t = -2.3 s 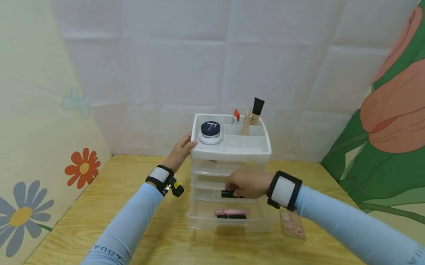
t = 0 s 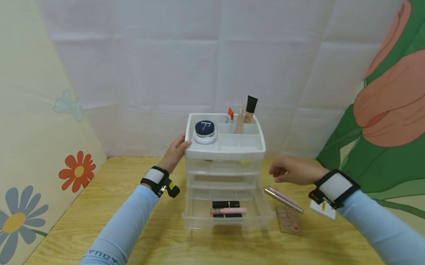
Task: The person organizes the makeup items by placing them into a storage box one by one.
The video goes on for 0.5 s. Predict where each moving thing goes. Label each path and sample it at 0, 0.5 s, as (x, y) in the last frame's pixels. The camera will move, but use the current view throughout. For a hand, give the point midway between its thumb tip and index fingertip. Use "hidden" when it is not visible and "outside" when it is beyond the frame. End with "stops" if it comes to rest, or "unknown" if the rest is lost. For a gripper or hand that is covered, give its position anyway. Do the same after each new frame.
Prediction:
right hand: (280, 180) (288, 188)

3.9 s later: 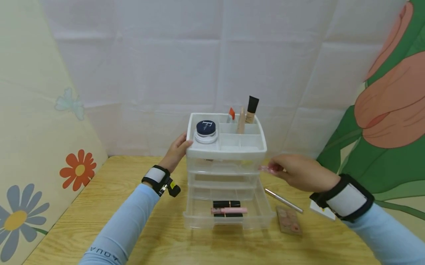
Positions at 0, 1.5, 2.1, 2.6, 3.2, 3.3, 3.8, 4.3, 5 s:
slim pink makeup tube: (274, 171) (224, 193) (225, 198) stops
right hand: (280, 173) (230, 194) (232, 197) (232, 198) (232, 191) (235, 188) (262, 178) (279, 182) (285, 193)

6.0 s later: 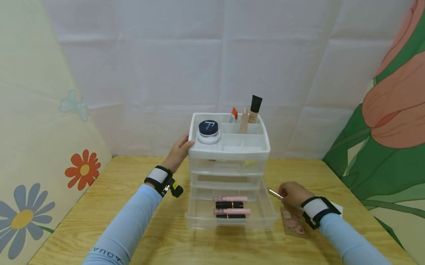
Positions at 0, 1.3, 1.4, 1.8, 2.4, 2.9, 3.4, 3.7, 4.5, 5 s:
thin silver makeup pencil: (286, 200) (286, 175) (280, 176) (247, 179) (225, 184) (224, 191) (224, 193) stops
right hand: (291, 200) (291, 176) (285, 176) (253, 180) (229, 184) (230, 192) (230, 194) (231, 195) (231, 191) (239, 191)

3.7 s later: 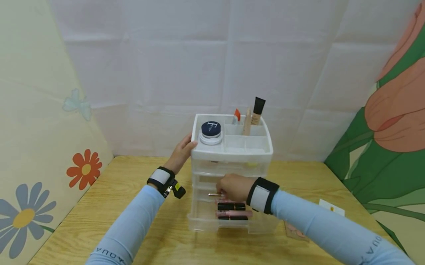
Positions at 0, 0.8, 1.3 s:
right hand: (233, 197) (233, 193) (242, 193)

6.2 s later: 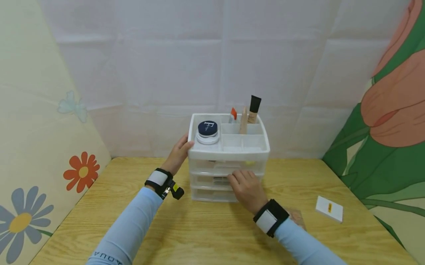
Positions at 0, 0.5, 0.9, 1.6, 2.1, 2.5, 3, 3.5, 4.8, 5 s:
empty clear plastic drawer: (224, 195) (224, 195) (224, 195) (224, 195) (224, 195) (225, 195) (225, 195) (225, 196) (227, 217) (227, 217)
right hand: (242, 178) (242, 178) (240, 184) (257, 198) (239, 195) (234, 193) (231, 193) (230, 193) (232, 227) (232, 228)

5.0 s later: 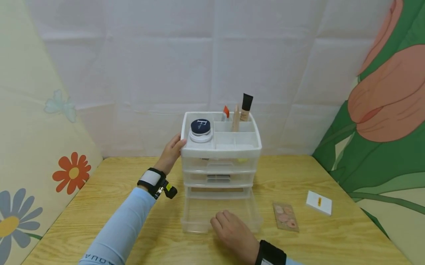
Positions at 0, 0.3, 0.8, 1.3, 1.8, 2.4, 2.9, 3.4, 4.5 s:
pink-beige eyeshadow palette: (286, 217) (286, 217) (286, 217) (286, 217) (284, 215) (284, 215) (284, 215) (283, 215) (248, 197)
right hand: (226, 224) (228, 225) (249, 211) (279, 206) (285, 215) (288, 215) (288, 216) (288, 220) (259, 201)

